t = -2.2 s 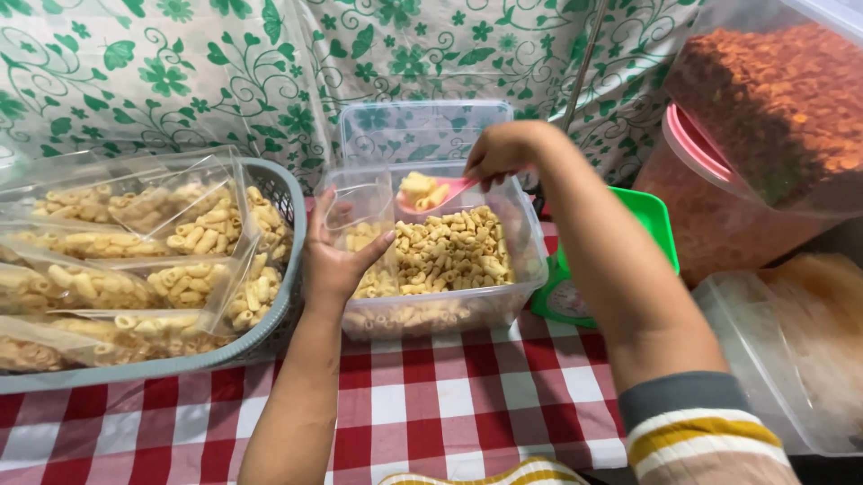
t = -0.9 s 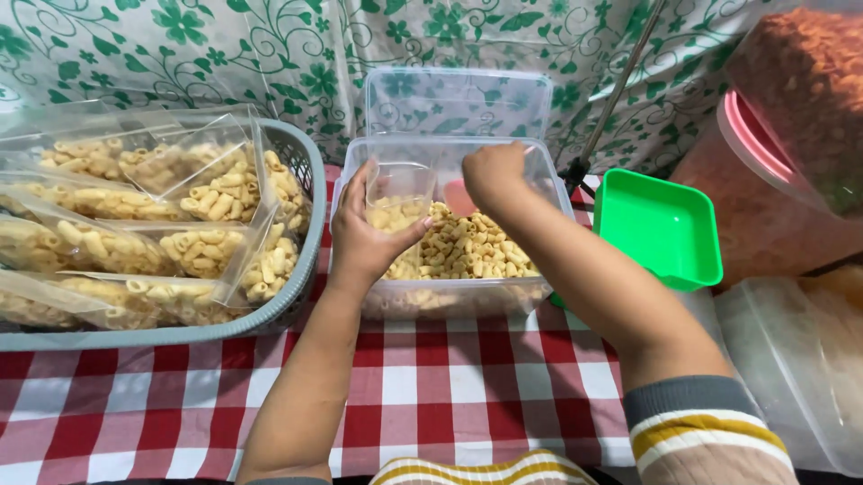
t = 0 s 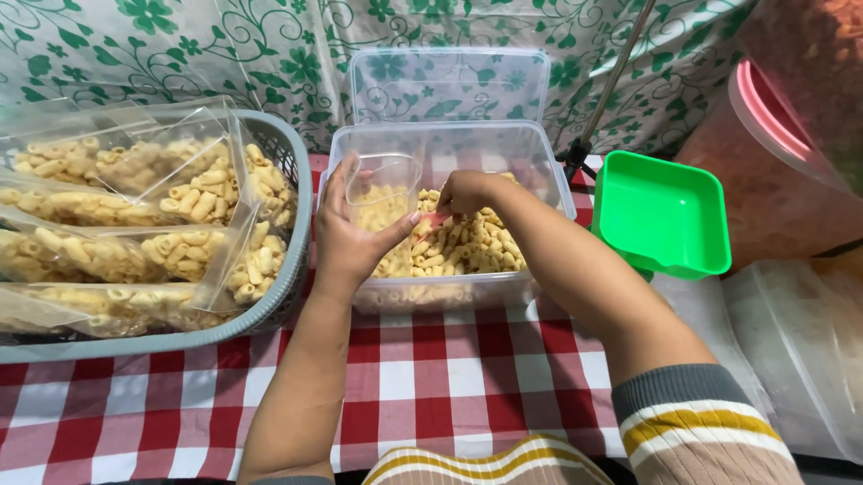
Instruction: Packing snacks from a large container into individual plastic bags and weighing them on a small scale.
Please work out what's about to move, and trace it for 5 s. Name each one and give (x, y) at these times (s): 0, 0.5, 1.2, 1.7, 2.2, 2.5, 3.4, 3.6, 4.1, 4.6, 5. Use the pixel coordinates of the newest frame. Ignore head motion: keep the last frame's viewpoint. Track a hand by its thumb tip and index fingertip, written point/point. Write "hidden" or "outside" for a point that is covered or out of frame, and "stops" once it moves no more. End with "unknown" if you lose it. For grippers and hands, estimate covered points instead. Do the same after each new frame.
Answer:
pink plastic scoop: (436, 218) (458, 178) (463, 116) (443, 59) (433, 197) (437, 220) (452, 179) (462, 165) (499, 96) (390, 111) (438, 158)
clear zip bag of macaroni snacks: (383, 205) (377, 212) (415, 193) (364, 214) (364, 205) (362, 202) (366, 205) (367, 205) (394, 200) (394, 193) (348, 208)
left hand: (417, 219)/(349, 154) (414, 217)/(347, 157) (447, 218)/(383, 143) (391, 211)/(328, 146) (395, 225)/(327, 161) (397, 224)/(326, 161) (400, 221)/(328, 160) (396, 219)/(329, 161) (428, 217)/(364, 148) (432, 223)/(371, 154) (378, 216)/(302, 158)
right hand: (447, 212)/(439, 213) (486, 168)/(478, 170) (498, 88)/(513, 100) (517, 58)/(509, 66) (451, 170)/(450, 175) (439, 220)/(446, 210) (458, 174)/(453, 177) (481, 157)/(474, 161) (529, 78)/(526, 90) (452, 108)/(447, 112) (465, 134)/(465, 143)

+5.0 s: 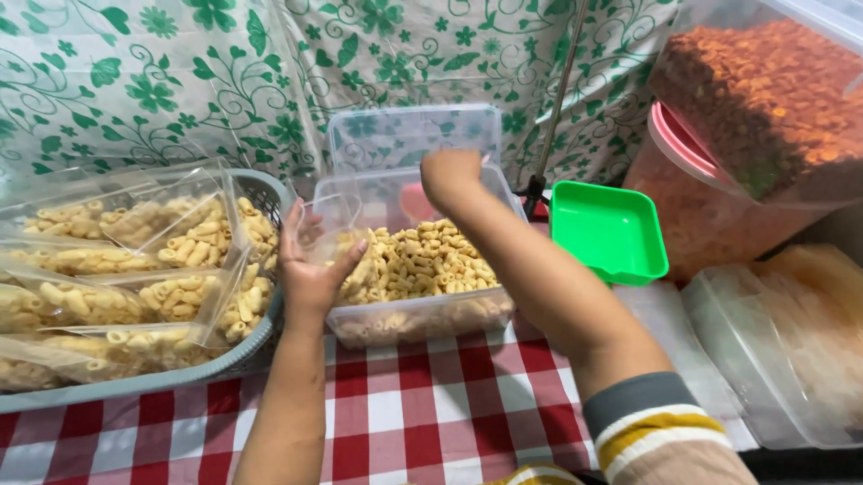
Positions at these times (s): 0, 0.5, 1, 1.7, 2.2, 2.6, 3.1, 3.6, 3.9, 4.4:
pink plastic scoop: (419, 201) (409, 247) (422, 268) (433, 205) (457, 138) (393, 156) (415, 214) (409, 257) (434, 247) (464, 168)
clear zip bag of macaroni snacks: (341, 245) (348, 240) (346, 241) (347, 245) (381, 236) (383, 225) (341, 240) (344, 240) (346, 243) (359, 240)
left hand: (368, 250)/(298, 204) (378, 254)/(312, 201) (375, 252)/(308, 202) (372, 251)/(307, 203) (411, 244)/(354, 186) (414, 226)/(354, 178) (373, 249)/(299, 200) (377, 250)/(307, 198) (376, 246)/(308, 199) (386, 242)/(328, 193)
right hand: (442, 178)/(442, 186) (424, 227)/(427, 231) (419, 261)/(418, 263) (453, 200)/(446, 199) (480, 121)/(479, 132) (448, 125)/(433, 138) (431, 187)/(431, 193) (421, 258)/(411, 257) (441, 239)/(436, 239) (479, 163)/(478, 169)

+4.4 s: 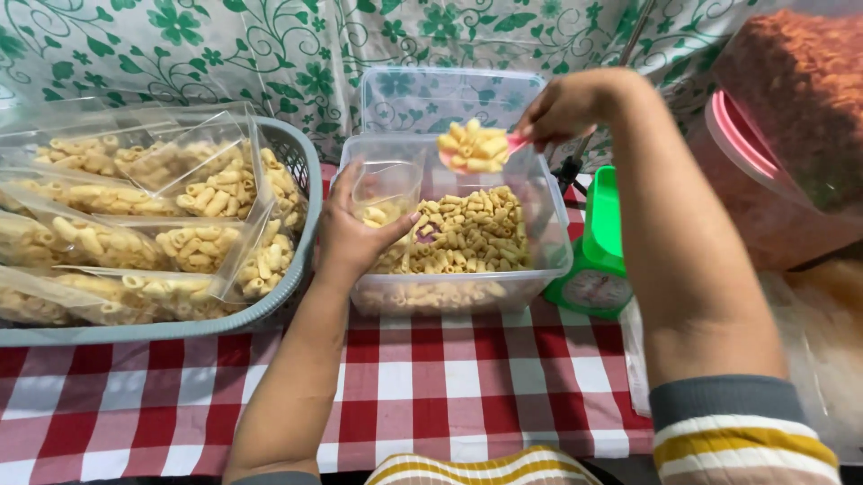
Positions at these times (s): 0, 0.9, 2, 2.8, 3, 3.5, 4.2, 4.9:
pink plastic scoop: (504, 144) (448, 71) (447, 231) (520, 116) (479, 123) (488, 166) (496, 214) (504, 258)
clear zip bag of macaroni snacks: (387, 210) (378, 203) (373, 212) (431, 209) (440, 184) (405, 197) (464, 296) (507, 326)
left hand: (416, 216)/(358, 156) (407, 192)/(347, 139) (400, 223)/(335, 165) (461, 219)/(408, 148) (472, 217)/(412, 149) (421, 191)/(357, 127) (483, 366)/(432, 201) (495, 373)/(479, 277)
right hand: (522, 140)/(519, 147) (506, 64)/(472, 61) (464, 218)/(463, 212) (544, 104)/(543, 107) (519, 82)/(514, 80) (531, 141)/(527, 148) (488, 236)/(491, 235) (500, 376)/(541, 290)

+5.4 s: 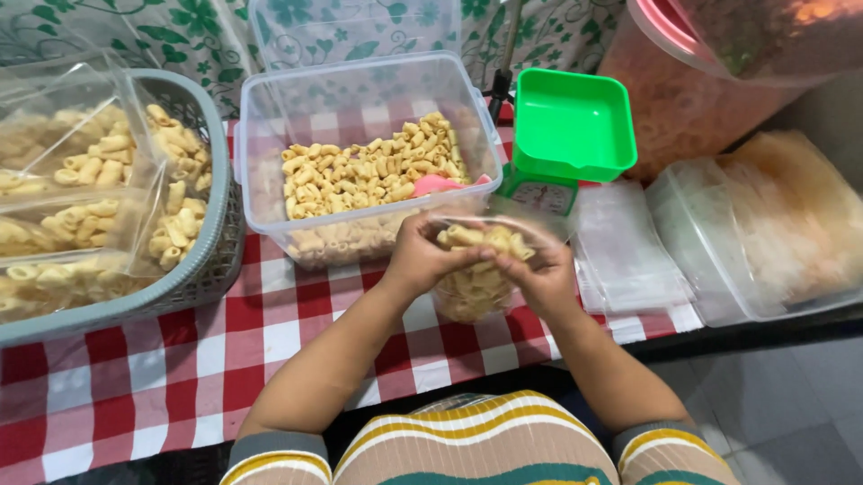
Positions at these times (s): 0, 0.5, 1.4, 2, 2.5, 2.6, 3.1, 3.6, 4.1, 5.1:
clear zip bag of macaroni snacks: (477, 263) (695, 84) (602, 78) (602, 61) outside outside (523, 71) (538, 16) (584, 48) (588, 57)
left hand: (492, 260)/(479, 225) (438, 239)/(444, 220) (427, 275)/(434, 266) (426, 275)/(430, 264) (430, 274)/(434, 264) (429, 274)/(434, 264) (425, 271)/(430, 261) (422, 269)/(427, 261) (416, 266)/(423, 258) (421, 273)/(427, 261)
right hand: (485, 260)/(493, 221) (745, 87)/(815, 57) (650, 90)/(708, 37) (597, 52)/outside outside outside (482, 77)/(443, 51) (531, 1)/outside (599, 38)/outside (458, 279)/(462, 270)

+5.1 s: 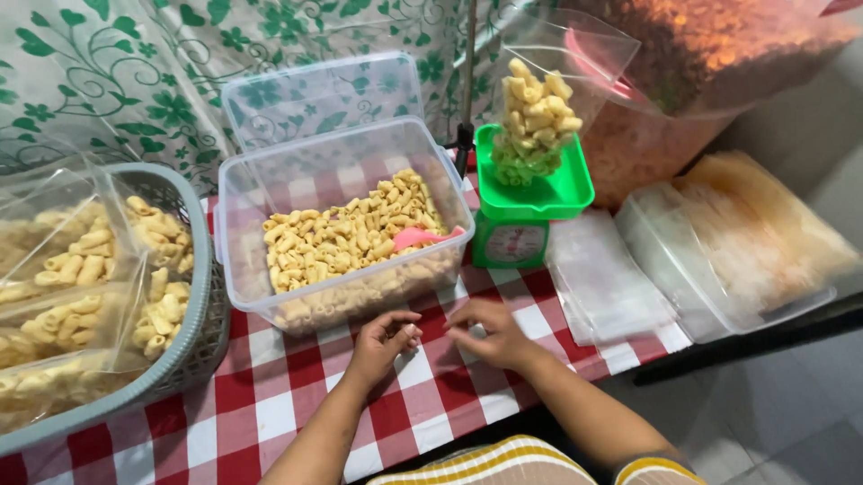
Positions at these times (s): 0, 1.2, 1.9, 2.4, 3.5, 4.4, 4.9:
clear zip bag of macaroni snacks: (539, 115) (543, 109) (509, 249) (427, 332) (434, 342) stops
left hand: (412, 327)/(417, 314) (394, 324)/(388, 342) (386, 348)/(386, 334) (421, 350)/(405, 315) (423, 334)/(423, 328) (425, 336)/(427, 333) (425, 342)/(423, 332)
right hand: (448, 331)/(451, 321) (586, 76)/(653, 19) (592, 192)/(567, 195) (443, 348)/(431, 296) (436, 331)/(445, 317) (435, 330)/(450, 319) (440, 342)/(439, 323)

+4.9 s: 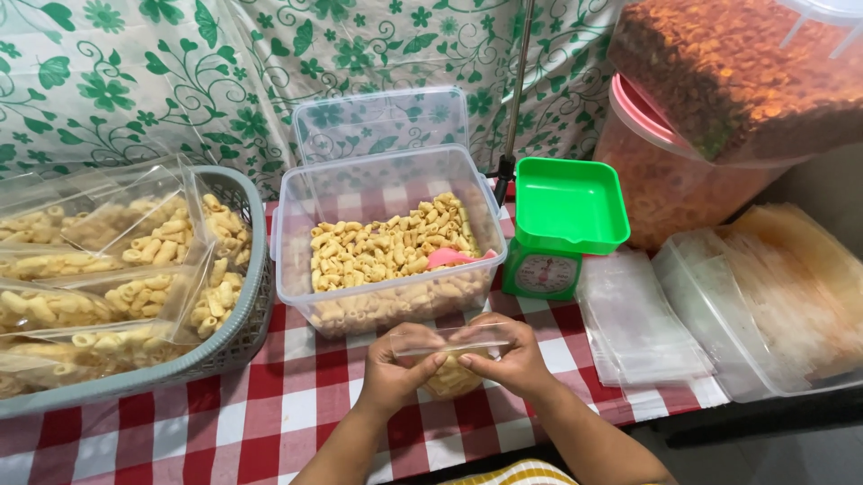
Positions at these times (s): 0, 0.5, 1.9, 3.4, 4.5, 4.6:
clear zip bag of macaroni snacks: (452, 366) (452, 365) (445, 364) outside hidden hidden
left hand: (443, 356)/(443, 346) (436, 355)/(434, 351) (405, 365)/(403, 354) (151, 399)/(152, 374) (324, 374)/(326, 353) (373, 374)/(379, 353)
right hand: (458, 358)/(459, 340) (462, 353)/(459, 345) (489, 340)/(494, 332) (21, 103)/(9, 107) (492, 324)/(488, 282) (590, 299)/(596, 264)

